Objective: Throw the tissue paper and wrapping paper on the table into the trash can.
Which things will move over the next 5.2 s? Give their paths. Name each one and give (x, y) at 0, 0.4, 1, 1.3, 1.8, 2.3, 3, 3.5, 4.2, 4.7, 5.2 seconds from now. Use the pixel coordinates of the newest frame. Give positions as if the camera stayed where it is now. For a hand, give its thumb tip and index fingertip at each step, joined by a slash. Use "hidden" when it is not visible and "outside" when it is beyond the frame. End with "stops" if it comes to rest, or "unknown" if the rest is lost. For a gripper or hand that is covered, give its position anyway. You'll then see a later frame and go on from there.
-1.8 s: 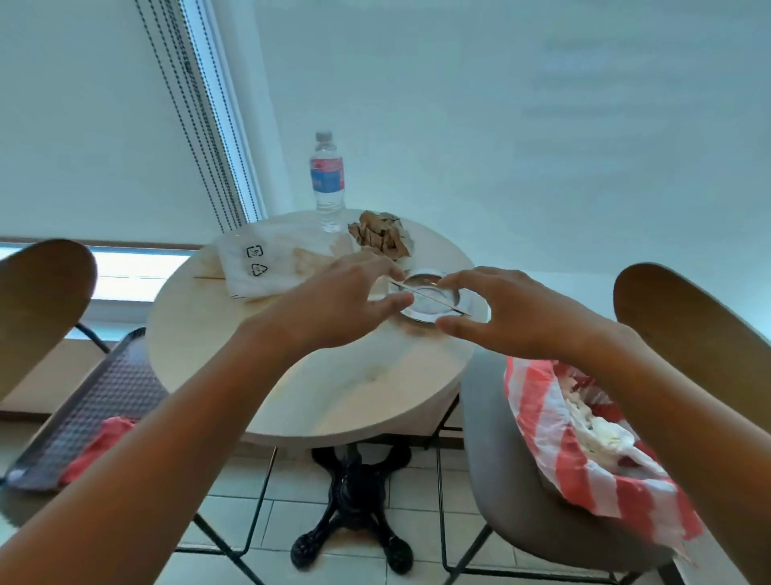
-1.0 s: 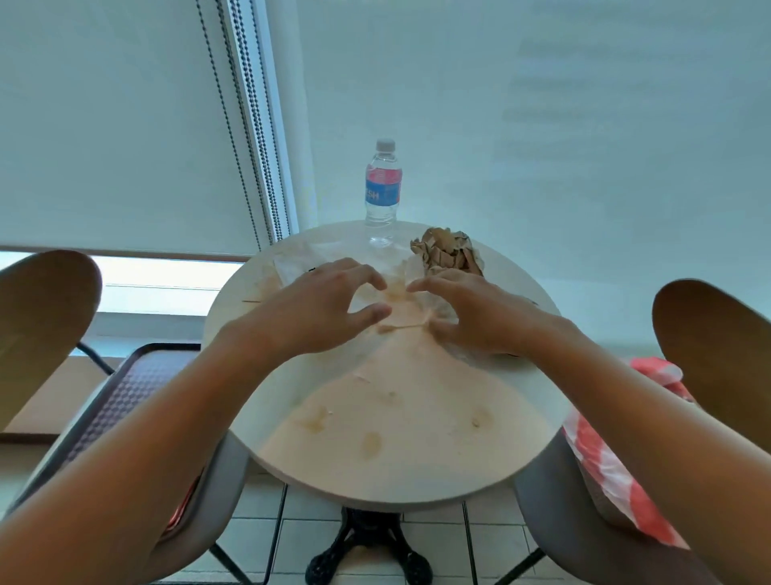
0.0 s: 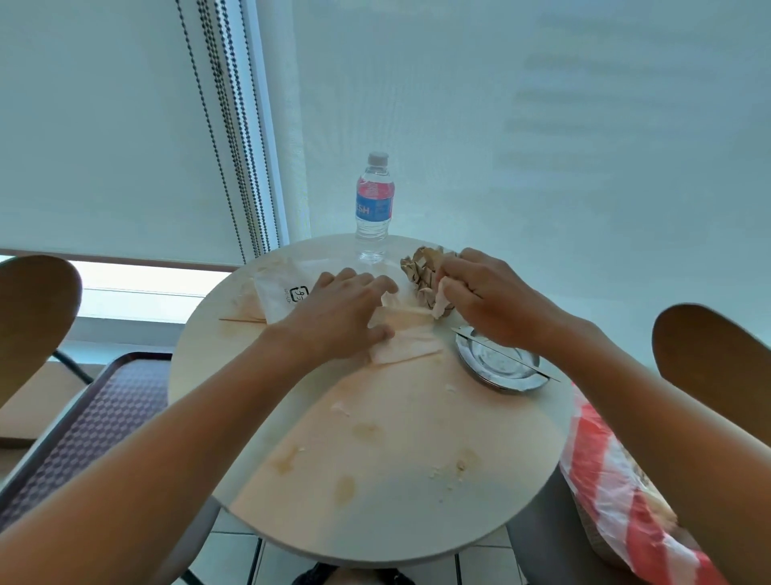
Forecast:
flat stained tissue: (404, 334) (401, 322) (389, 279) (396, 289) (514, 339) (673, 414) (634, 464) stops
small crumpled white tissue: (442, 298) (451, 304) (463, 311) (526, 340) (632, 388) (740, 438) (674, 498) stops
left hand: (394, 324)/(396, 285) (387, 299)/(384, 290) (393, 275)/(385, 280) (401, 289)/(399, 285) (558, 343)/(537, 333) (718, 420)/(710, 413) (699, 440)/(684, 437) (708, 409)/(698, 393) (527, 354)/(531, 335) (394, 327)/(403, 307) (399, 323)/(407, 283)
right hand: (450, 280)/(454, 296) (457, 282)/(456, 296) (473, 289)/(466, 307) (462, 297)/(495, 310) (583, 344)/(601, 349) (764, 448)/(770, 440) (715, 481)/(694, 457) (737, 449)/(704, 413) (563, 377)/(543, 334) (457, 351)/(457, 311) (435, 306)/(438, 245)

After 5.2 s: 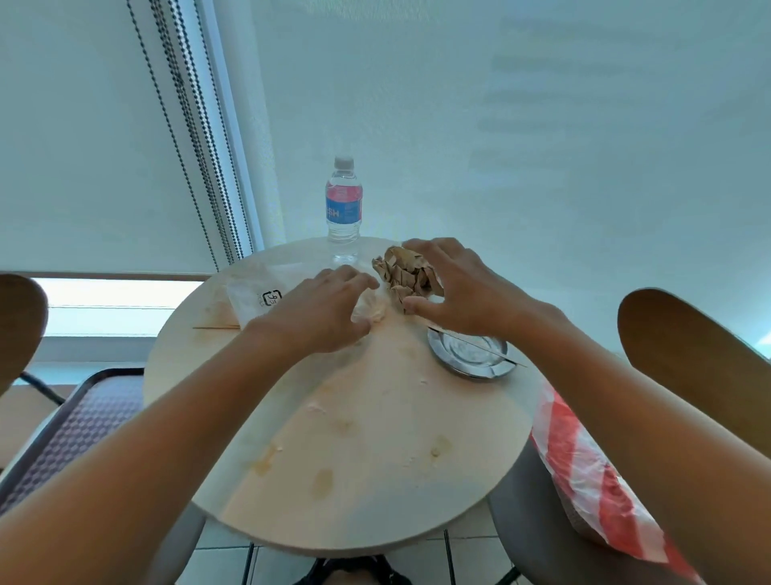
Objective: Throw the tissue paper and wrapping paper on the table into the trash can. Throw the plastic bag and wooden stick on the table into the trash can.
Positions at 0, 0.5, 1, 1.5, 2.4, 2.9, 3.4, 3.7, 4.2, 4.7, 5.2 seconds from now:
crumpled brown wrapping paper: (407, 274) (395, 272) (409, 251) (546, 276) (688, 436) (645, 473) (640, 478) stops
crumpled stained tissue: (370, 306) (374, 308) (374, 283) (493, 313) hidden hidden hidden hidden hidden hidden hidden
pale wooden stick: (476, 346) (476, 346) (476, 346) (476, 346) (476, 346) (476, 346) (476, 346) (476, 346) (476, 346) (476, 346) (450, 335)
left hand: (372, 320)/(379, 281) (380, 315)/(383, 297) (386, 282)/(392, 279) (515, 313)/(494, 324) (652, 392)/(654, 388) (649, 397)/(645, 387) (673, 372)/(665, 358) (688, 333)/(676, 314) (534, 315)/(528, 297) (404, 330)/(406, 312) (361, 334)/(362, 310)
right hand: (405, 301)/(405, 243) (391, 286)/(384, 248) (405, 257)/(398, 227) (544, 285)/(535, 245) (693, 449)/(685, 412) (655, 455)/(642, 420) (676, 419)/(662, 386) (697, 388)/(673, 350) (588, 346)/(569, 307) (471, 352)/(461, 331) (462, 344)/(446, 337)

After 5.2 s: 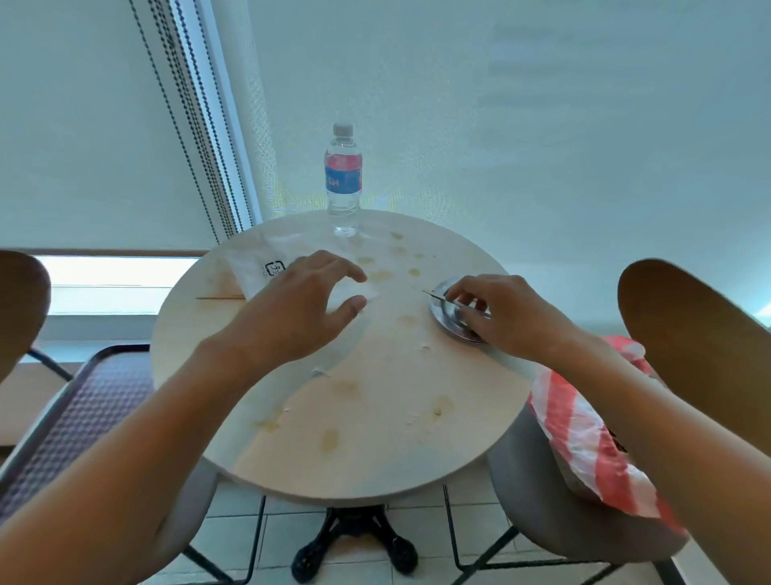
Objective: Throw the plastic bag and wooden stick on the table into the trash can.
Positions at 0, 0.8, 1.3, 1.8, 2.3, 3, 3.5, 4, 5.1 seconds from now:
translucent plastic bag with recycling marks: (271, 265) (314, 276) (319, 278) (361, 240) (573, 288) (653, 408) (641, 419) (661, 412) hidden
pale wooden stick: (452, 303) (393, 260) (395, 260) (459, 261) (637, 295) (701, 382) (637, 398) hidden hidden
left hand: (364, 299)/(364, 277) (323, 276)/(290, 223) (322, 252)/(311, 224) (376, 199)/(364, 200) (573, 248)/(571, 224) (640, 399)/(616, 369) (621, 400)/(606, 383) (633, 371)/(621, 357) (395, 322)/(383, 287)
right hand: (464, 311)/(448, 305) (411, 267)/(393, 263) (411, 267)/(394, 264) (479, 271)/(462, 263) (668, 313)/(648, 301) (726, 400)/(710, 386) (656, 398)/(647, 394) (669, 377)/(663, 372) (438, 345)/(441, 309)

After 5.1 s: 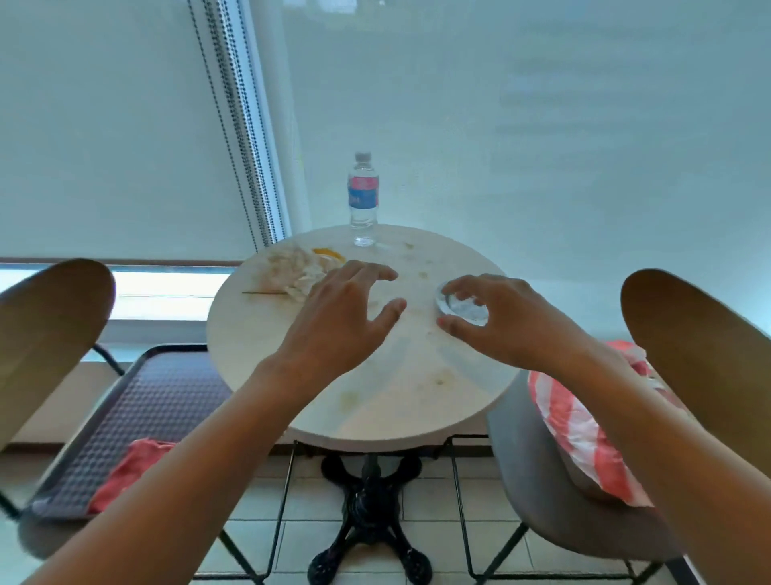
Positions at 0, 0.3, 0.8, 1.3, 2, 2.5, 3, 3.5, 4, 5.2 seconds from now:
crumpled tissue with orange patch: (313, 273) (313, 273) (313, 273) (320, 283) (338, 271) (341, 269) (343, 264) (358, 270) (344, 288) (446, 258)
brown wooden stick: (266, 292) (266, 292) (266, 292) (266, 292) (266, 292) (298, 287) (317, 271) (305, 249) (291, 233) (360, 230)
left hand: (403, 300)/(394, 274) (318, 298)/(309, 276) (271, 279)/(269, 258) (264, 274)/(265, 257) (286, 266)/(291, 250) (323, 305)/(319, 288) (322, 284)/(324, 287) (297, 262)/(303, 269) (277, 249)/(293, 243) (350, 247)/(371, 245)
right hand: (437, 319)/(441, 294) (373, 312)/(377, 286) (315, 296)/(309, 265) (309, 309)/(303, 295) (344, 266)/(333, 258) (346, 260)/(350, 268) (350, 256)/(359, 263) (363, 242)/(372, 246) (328, 291)/(331, 276) (444, 252)/(426, 267)

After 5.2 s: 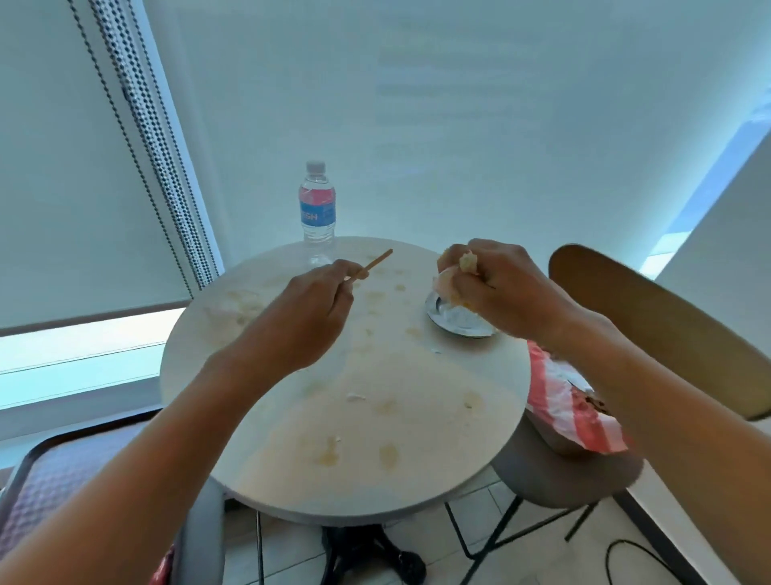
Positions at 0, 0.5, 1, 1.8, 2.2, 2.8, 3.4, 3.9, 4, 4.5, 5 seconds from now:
crumpled tissue with orange patch: (455, 276) (678, 316) (666, 337) (572, 345) (562, 343) stops
brown wooden stick: (372, 264) (674, 295) (660, 326) hidden hidden hidden hidden hidden hidden hidden hidden
soggy stained tissue: (231, 314) (231, 314) (231, 314) (231, 314) (231, 314) (231, 314) (231, 314) (231, 314) (231, 314) (231, 314) (250, 315)
left hand: (346, 281)/(366, 274) (583, 304)/(584, 310) (614, 333)/(605, 325) (571, 323)/(565, 330) (571, 314)/(569, 318) (615, 301)/(603, 298) (479, 349)/(469, 340) (308, 385)/(294, 363) (291, 381)/(274, 355) (283, 334)/(235, 287) (272, 329)/(253, 291)
right hand: (455, 271)/(449, 292) (676, 301)/(693, 335) (678, 328)/(667, 318) (588, 333)/(583, 341) (600, 327)/(587, 321) (641, 305)/(617, 288) (522, 342)/(496, 322) (389, 365)/(370, 336) (370, 360)/(351, 331) (306, 320)/(285, 299) (291, 324)/(274, 313)

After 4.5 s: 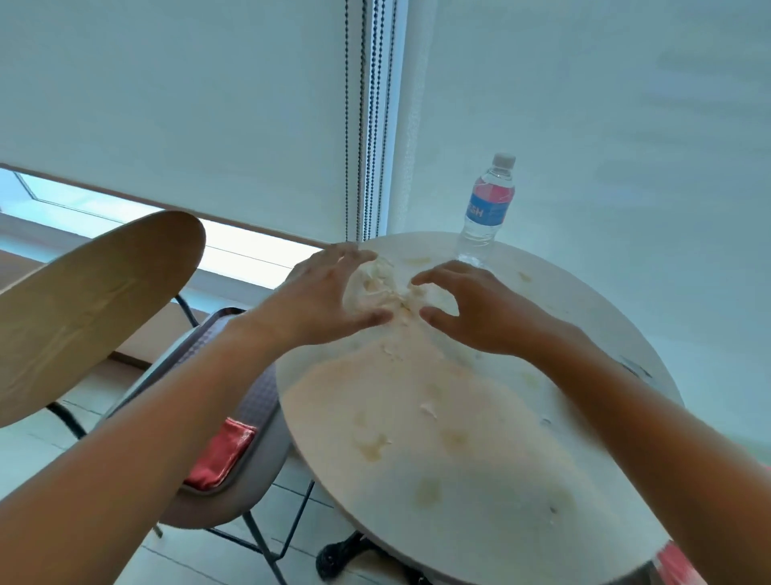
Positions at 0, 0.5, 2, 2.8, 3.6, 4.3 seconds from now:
soggy stained tissue: (371, 285) (377, 284) (369, 269) (374, 278) (365, 265) (377, 280)
small stained tissue scrap: (412, 298) (415, 297) (407, 291) (403, 287) (421, 278) (445, 287)
left hand: (392, 314)/(374, 252) (389, 305)/(391, 263) (383, 290)/(387, 257) (379, 291)/(378, 279) (375, 281)/(378, 269) (381, 296)/(385, 293)
right hand: (420, 312)/(412, 283) (408, 309)/(399, 291) (406, 296)/(401, 282) (390, 289)/(383, 273) (406, 273)/(426, 275) (429, 282)/(449, 287)

